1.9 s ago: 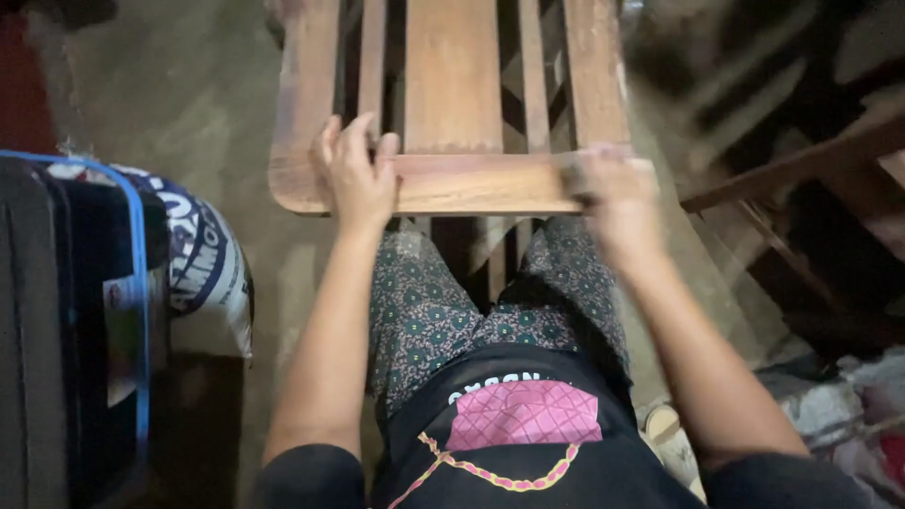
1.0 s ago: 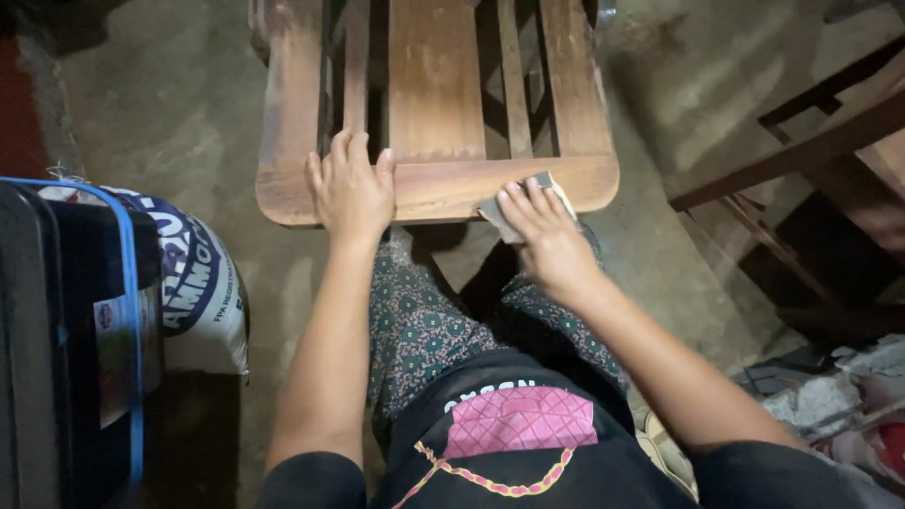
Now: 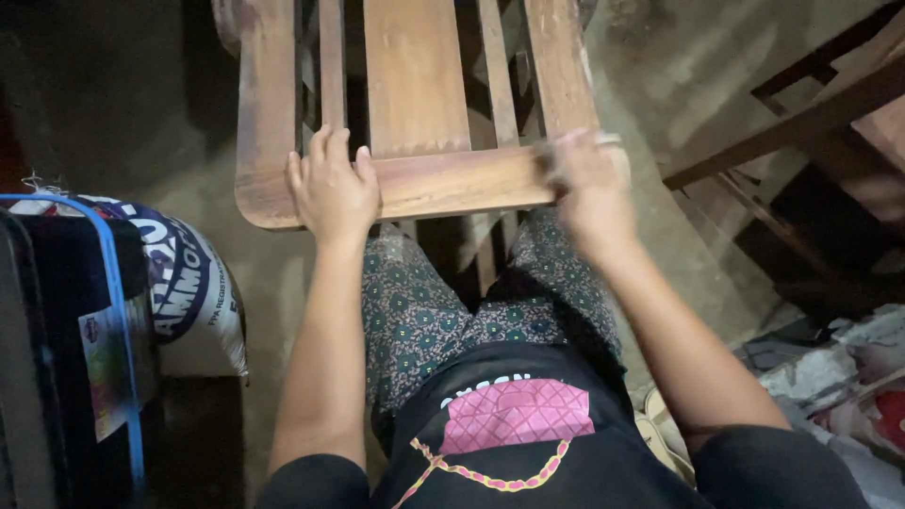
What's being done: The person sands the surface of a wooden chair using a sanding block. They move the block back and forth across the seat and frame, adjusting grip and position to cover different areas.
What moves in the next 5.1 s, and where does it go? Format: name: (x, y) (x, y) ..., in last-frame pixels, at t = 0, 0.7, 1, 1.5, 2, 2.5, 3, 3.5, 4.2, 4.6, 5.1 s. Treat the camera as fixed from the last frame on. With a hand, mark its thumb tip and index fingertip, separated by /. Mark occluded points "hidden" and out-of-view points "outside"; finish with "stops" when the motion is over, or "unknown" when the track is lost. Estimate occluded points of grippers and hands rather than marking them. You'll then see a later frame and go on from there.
folded gray sandpaper: (580, 161) (579, 155) (474, 176) (427, 188) (426, 189) (485, 171) (546, 164) (597, 153) (474, 175) (593, 155) (575, 159)
left hand: (367, 153)/(347, 133) (362, 149)/(346, 136) (351, 148)/(346, 130) (348, 157)/(345, 136) (320, 179)/(315, 145) (327, 160)/(333, 161) (336, 162)/(327, 158) (330, 161)/(325, 157) (328, 161)/(323, 158) stops
right hand: (573, 188)/(563, 137) (554, 175)/(561, 128) (470, 197)/(442, 163) (427, 222)/(392, 176) (420, 222)/(386, 177) (467, 162)/(448, 175) (527, 170)/(525, 137) (572, 165)/(579, 123) (446, 188)/(443, 153) (573, 186)/(575, 133) (568, 185)/(553, 133)

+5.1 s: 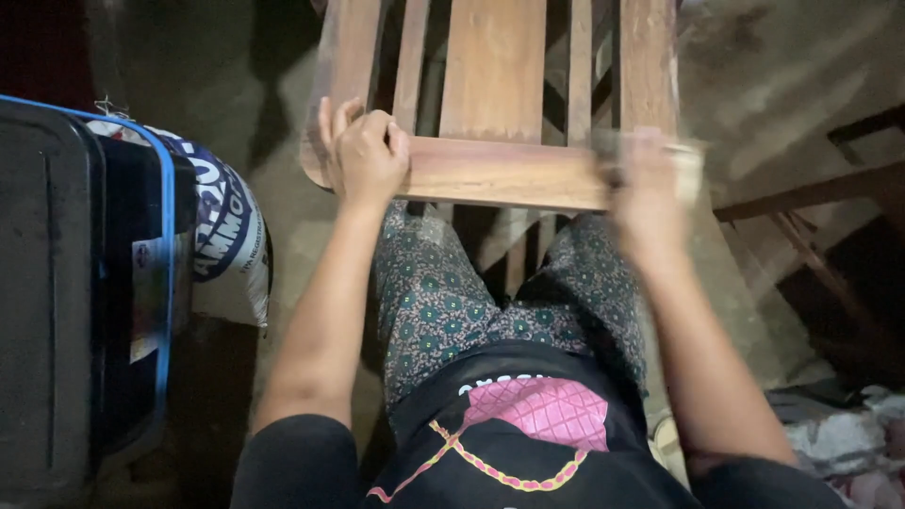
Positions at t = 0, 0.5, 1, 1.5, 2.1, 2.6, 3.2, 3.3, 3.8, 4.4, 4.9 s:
slatted wooden chair: (495, 65) (497, 68) (494, 66) (493, 66) (493, 66) (490, 72) (493, 69) (495, 65) (492, 63) (489, 57) (491, 47)
folded gray sandpaper: (646, 165) (555, 167) (493, 182) (453, 190) (463, 196) (481, 181) (492, 183) (479, 188) (645, 177) (637, 75) (641, 31)
right hand: (633, 192)/(629, 135) (548, 207)/(532, 155) (484, 221)/(464, 174) (438, 228)/(420, 179) (449, 240)/(434, 188) (464, 205)/(443, 183) (478, 210)/(451, 172) (479, 226)/(442, 180) (654, 218)/(639, 171) (652, 106)/(628, 61) (643, 54)/(628, 25)

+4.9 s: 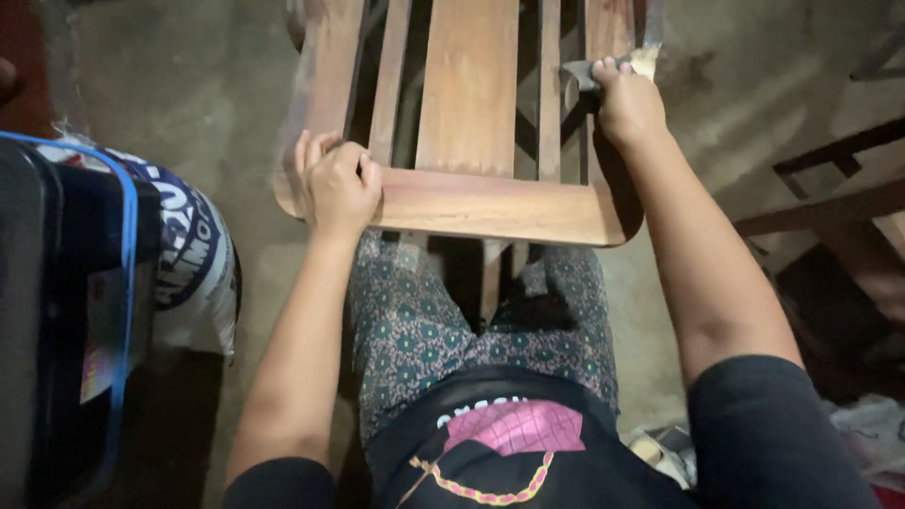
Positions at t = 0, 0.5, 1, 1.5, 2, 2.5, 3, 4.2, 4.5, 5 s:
slatted wooden chair: (470, 88) (469, 89) (469, 73) (470, 77) (473, 74) (482, 75) (483, 73) (489, 78) (489, 81) (498, 87)
folded gray sandpaper: (608, 75) (619, 84) (631, 167) (625, 201) (620, 167) (622, 110) (621, 77) (626, 80) (638, 169) (575, 148)
left hand: (366, 160)/(364, 161) (373, 162)/(371, 154) (505, 253)/(520, 178) (530, 244)/(561, 187) (527, 237)/(557, 183) (518, 238)/(555, 172) (521, 229)/(548, 166) (519, 231)/(552, 168) (521, 238)/(550, 173) (583, 172)/(566, 132)
right hand: (610, 95)/(596, 69) (617, 113)/(604, 71) (637, 198)/(618, 147) (630, 228)/(611, 192) (623, 193)/(602, 149) (626, 133)/(613, 93) (627, 104)/(605, 69) (612, 91)/(597, 72) (645, 178)/(632, 159) (592, 139)/(599, 119)

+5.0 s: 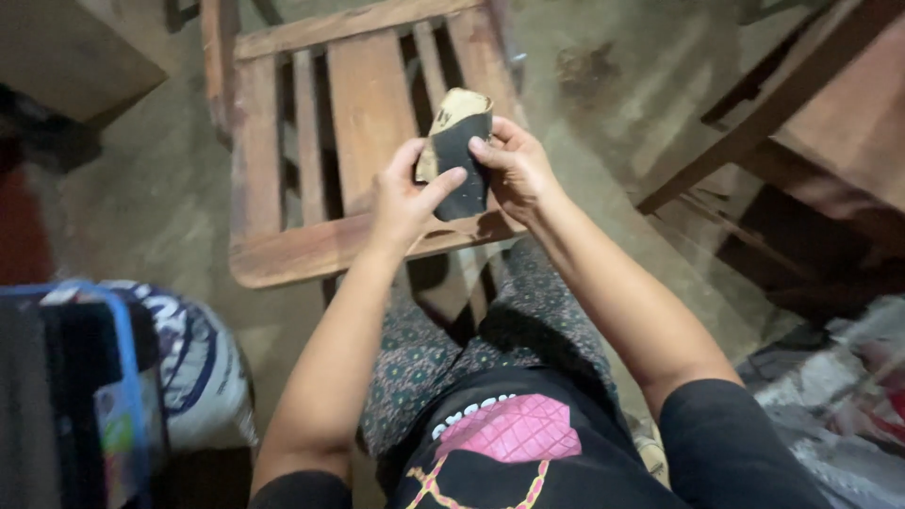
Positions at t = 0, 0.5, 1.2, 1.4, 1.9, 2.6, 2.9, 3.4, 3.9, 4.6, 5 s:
slatted wooden chair: (375, 124) (374, 128) (363, 134) (350, 168) (336, 194) (330, 190) (360, 122) (397, 81) (364, 90) (339, 112) (347, 112)
folded gray sandpaper: (457, 153) (393, 193) (387, 218) (343, 258) (334, 297) (315, 289) (304, 198) (390, 153) (326, 177) (260, 218) (282, 247)
left hand: (469, 170)/(445, 142) (387, 217)/(387, 205) (385, 239)/(395, 211) (330, 280)/(355, 250) (350, 323)/(336, 286) (328, 305)/(317, 278) (301, 212)/(304, 188) (384, 174)/(388, 155) (323, 183)/(327, 171) (236, 260)/(244, 219) (289, 292)/(283, 236)
right hand: (466, 142)/(470, 125) (508, 157)/(549, 119) (507, 162)/(512, 166) (479, 226)/(486, 225) (478, 158)/(476, 153) (500, 155)/(519, 170) (503, 159)/(510, 176) (482, 208)/(501, 170) (411, 227)/(430, 196) (481, 147)/(494, 139) (485, 145)/(500, 135)

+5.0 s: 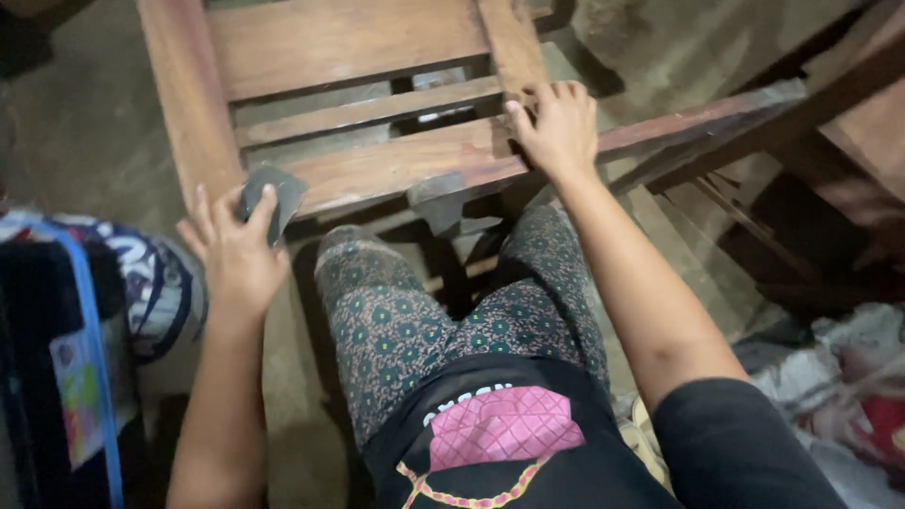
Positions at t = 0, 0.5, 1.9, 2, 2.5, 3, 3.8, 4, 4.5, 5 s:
slatted wooden chair: (353, 45) (386, 93) (381, 84) (384, 88) (385, 86) (357, 46) stops
folded gray sandpaper: (269, 201) (241, 205) (287, 197) (326, 183) (316, 180) (326, 161) (321, 164) (322, 163) (346, 172) (386, 164)
left hand: (275, 253)/(271, 189) (252, 245)/(231, 192) (271, 216)/(283, 182) (328, 194)/(326, 167) (312, 196)/(315, 166) (319, 165)/(295, 143) (331, 188)/(271, 153) (332, 194)/(281, 160) (342, 190)/(321, 163) (391, 182)/(364, 167)
right hand: (511, 103)/(527, 93) (526, 102)/(536, 96) (529, 110)/(535, 102) (528, 111)/(536, 101) (522, 112)/(532, 99) (522, 116)/(530, 106) (530, 110)/(529, 110) (530, 109)/(531, 102) (514, 96)/(519, 74) (400, 140)/(408, 101)

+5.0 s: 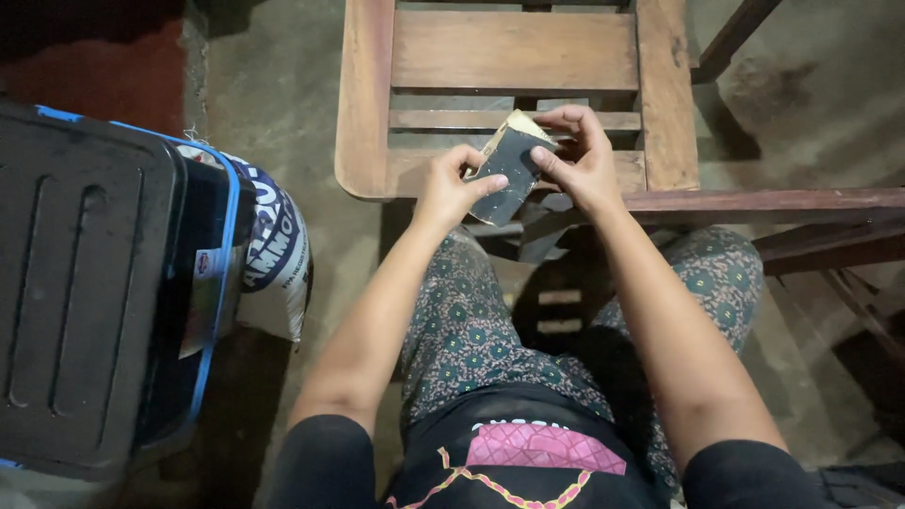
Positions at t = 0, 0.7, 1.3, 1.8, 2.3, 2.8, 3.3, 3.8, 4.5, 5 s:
slatted wooden chair: (515, 57) (515, 57) (515, 57) (515, 57) (510, 52) (517, 82) (522, 106) (522, 107) stops
folded gray sandpaper: (509, 168) (520, 163) (519, 164) (548, 153) (477, 169) (396, 172) (366, 172) (383, 175) (426, 181) (474, 189)
left hand: (508, 186)/(487, 167) (518, 184)/(497, 163) (512, 189)/(503, 160) (563, 187)/(552, 137) (505, 195)/(516, 157) (415, 184)/(430, 160) (356, 192)/(404, 155) (402, 176)/(417, 148) (445, 166)/(456, 150) (469, 194)/(475, 148)
right hand: (531, 149)/(548, 116) (550, 133)/(562, 128) (538, 148)/(551, 132) (550, 147)/(558, 133) (649, 125)/(684, 96) (636, 121)/(695, 86) (642, 126)/(687, 98) (645, 124)/(686, 102) (640, 123)/(683, 98) (648, 150)/(662, 138)

